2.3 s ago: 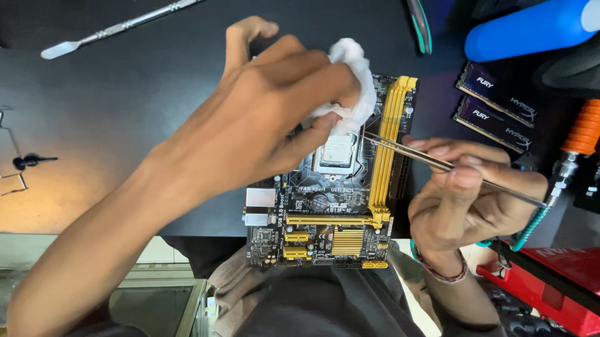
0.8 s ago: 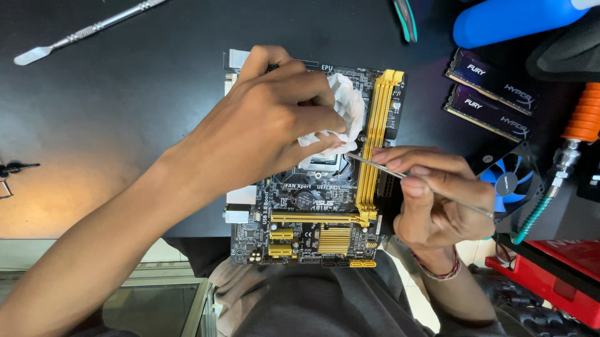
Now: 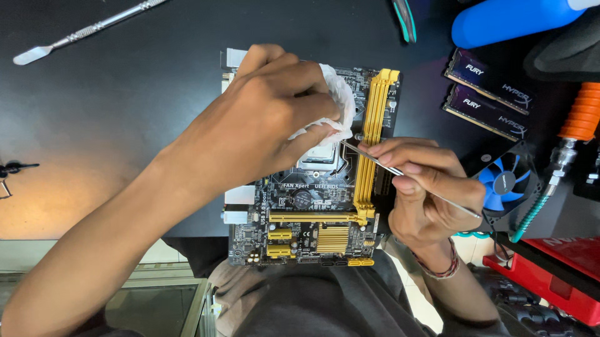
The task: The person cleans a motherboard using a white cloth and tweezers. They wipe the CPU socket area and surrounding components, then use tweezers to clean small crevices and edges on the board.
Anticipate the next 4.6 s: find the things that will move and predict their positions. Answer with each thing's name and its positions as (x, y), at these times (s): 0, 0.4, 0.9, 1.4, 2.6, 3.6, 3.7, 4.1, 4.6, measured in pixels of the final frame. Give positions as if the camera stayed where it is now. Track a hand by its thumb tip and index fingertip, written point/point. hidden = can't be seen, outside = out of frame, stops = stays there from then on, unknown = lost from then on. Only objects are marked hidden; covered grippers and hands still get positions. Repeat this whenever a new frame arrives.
white cloth: (337, 108) (336, 114) (342, 120) (338, 118) (344, 120) (340, 126) stops
metal tweezers: (412, 180) (420, 170) (424, 162) (455, 139) (434, 167) (425, 171) (424, 171) (422, 165) (427, 160)
left hand: (330, 128)/(326, 118) (331, 134)/(330, 118) (333, 149)/(331, 137) (328, 118)/(338, 106) (320, 135)/(328, 129) (335, 129)/(328, 125) (338, 131)/(330, 127) (339, 136)/(341, 130) (339, 122)/(336, 120)
right hand: (404, 172)/(398, 163) (416, 165)/(399, 163) (417, 156)/(414, 160) (481, 133)/(481, 139) (433, 166)/(437, 157) (419, 169)/(414, 158) (418, 170)/(414, 157) (415, 161)/(409, 152) (423, 157)/(439, 150)

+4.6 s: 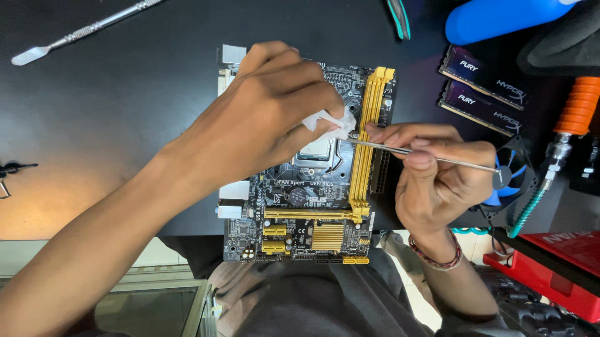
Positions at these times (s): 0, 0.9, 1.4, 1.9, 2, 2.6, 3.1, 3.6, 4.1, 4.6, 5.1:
white cloth: (336, 123) (327, 107) (338, 117) (330, 116) (330, 116) (329, 105) (335, 111) (329, 105) (334, 117) (328, 127) (327, 128)
metal tweezers: (422, 155) (421, 161) (416, 155) (429, 146) (429, 142) (432, 130) (437, 132) (445, 144) (424, 168) (424, 161) (424, 156)
left hand: (334, 119)/(331, 116) (333, 105)/(333, 97) (325, 113)/(334, 115) (325, 131)/(327, 137) (327, 133)/(320, 140) (327, 118)/(331, 140) (320, 90)/(346, 104) (306, 88)/(337, 90) (329, 101)/(337, 102) (324, 121)/(337, 113) (324, 127)/(336, 116)
right hand: (418, 153)/(433, 145) (423, 165)/(441, 156) (422, 159)/(430, 149) (434, 142)/(440, 141) (438, 136)/(445, 137) (445, 122)/(446, 123) (463, 125)/(463, 129) (466, 144)/(469, 139) (428, 175)/(429, 163) (428, 160)/(429, 154) (418, 154)/(402, 150)

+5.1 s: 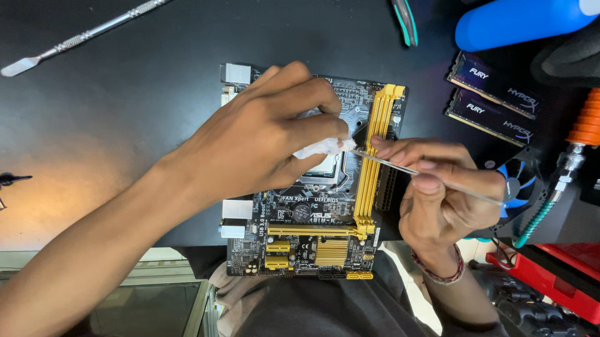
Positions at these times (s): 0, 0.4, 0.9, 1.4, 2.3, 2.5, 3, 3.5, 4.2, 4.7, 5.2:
white cloth: (326, 146) (327, 148) (324, 145) (325, 145) (324, 146) (324, 145) (324, 146) (318, 152) (318, 147) (319, 153) (318, 163)
metal tweezers: (427, 178) (426, 164) (427, 160) (427, 160) (427, 150) (426, 150) (435, 148) (431, 158) (428, 151) (427, 155) (422, 154)
left hand: (323, 143)/(336, 134) (323, 144)/(334, 134) (326, 140)/(335, 129) (322, 141)/(335, 130) (325, 141)/(333, 134) (326, 142)/(333, 131) (320, 140)/(334, 134) (316, 143)/(329, 144) (318, 141)/(324, 138) (317, 148)/(320, 147) (313, 158)/(316, 158)
right hand: (421, 178)/(405, 168) (431, 161)/(433, 157) (432, 154)/(441, 153) (431, 157)/(439, 150) (442, 144)/(448, 145) (441, 145)/(447, 147) (449, 139)/(453, 141) (435, 151)/(448, 154) (438, 143)/(442, 145) (438, 150)/(442, 150) (432, 146)/(431, 146)

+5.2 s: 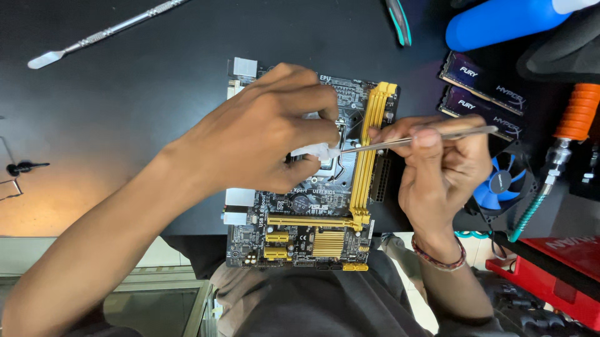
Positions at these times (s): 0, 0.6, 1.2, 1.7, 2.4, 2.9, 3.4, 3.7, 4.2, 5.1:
white cloth: (319, 152) (302, 181) (278, 221) (357, 198) (364, 195) (312, 196) (270, 226) (252, 243) (270, 230) (321, 215)
metal tweezers: (418, 140) (449, 160) (469, 178) (469, 184) (450, 173) (473, 185) (441, 222) (360, 230) (360, 218) (407, 212)
left hand: (314, 148)/(317, 147) (308, 176)/(311, 188) (284, 212)/(304, 183) (327, 171)/(360, 154) (354, 192)/(359, 187) (318, 213)/(325, 184) (288, 239)/(272, 191) (232, 254)/(206, 235) (205, 254)/(176, 247) (310, 259)/(301, 230)
right hand: (428, 131)/(427, 133) (471, 149)/(470, 150) (479, 173)/(481, 169) (481, 182)/(482, 173) (458, 167)/(459, 168) (502, 185)/(491, 179) (489, 228)/(472, 196) (341, 203)/(329, 202) (306, 225)/(306, 206) (325, 227)/(334, 185)

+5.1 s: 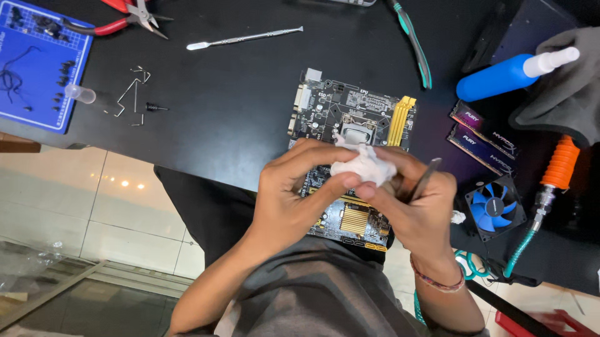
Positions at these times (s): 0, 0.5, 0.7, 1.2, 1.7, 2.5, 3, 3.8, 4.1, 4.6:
white cloth: (364, 165) (378, 168) (390, 145) (331, 164) (365, 100) (327, 107) (329, 113) (347, 113) (371, 106) (359, 130)
metal tweezers: (424, 182) (437, 163) (440, 149) hidden hidden hidden hidden hidden hidden hidden
black and yellow motherboard: (345, 163) (345, 163) (345, 163) (344, 156) (342, 146) (342, 151) (344, 155) (348, 162) (349, 167) (354, 175)
left hand: (357, 178)/(354, 158) (346, 160)/(340, 144) (307, 135)/(312, 123) (296, 136)/(297, 114) (291, 116)/(305, 92) (324, 131)/(314, 65) (287, 122)/(314, 70) (296, 121)/(330, 89) (299, 128)/(334, 92) (309, 130)/(343, 96)
right hand: (360, 187)/(372, 158) (371, 176)/(382, 152) (383, 149)/(393, 139) (344, 174)/(328, 160) (372, 106)/(367, 93) (345, 110)/(330, 101) (328, 119)/(323, 102) (349, 121)/(336, 109) (380, 113)/(364, 105) (355, 142)/(352, 138)

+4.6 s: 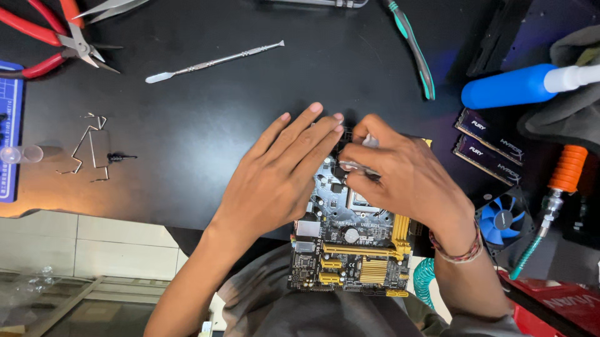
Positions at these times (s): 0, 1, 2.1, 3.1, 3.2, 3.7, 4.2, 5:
white cloth: (358, 157) (373, 124) (366, 197) (387, 213) (405, 194) (368, 215) (370, 196) (366, 221)
metal tweezers: hidden hidden (446, 209) hidden hidden hidden (441, 215) (426, 213)
left hand: (303, 167)/(339, 129) (336, 187)/(314, 150) (367, 264)/(328, 192) outside/(349, 229) outside/(357, 243) (379, 320)/(344, 244) (368, 274)/(348, 231) (339, 229)/(335, 221)
right hand: (355, 171)/(350, 167) (369, 125)/(367, 116) (382, 199)/(397, 173) (400, 234)/(391, 208) (419, 205)/(413, 186) (370, 221)/(372, 203) (381, 193)/(371, 184) (364, 211)/(373, 201)

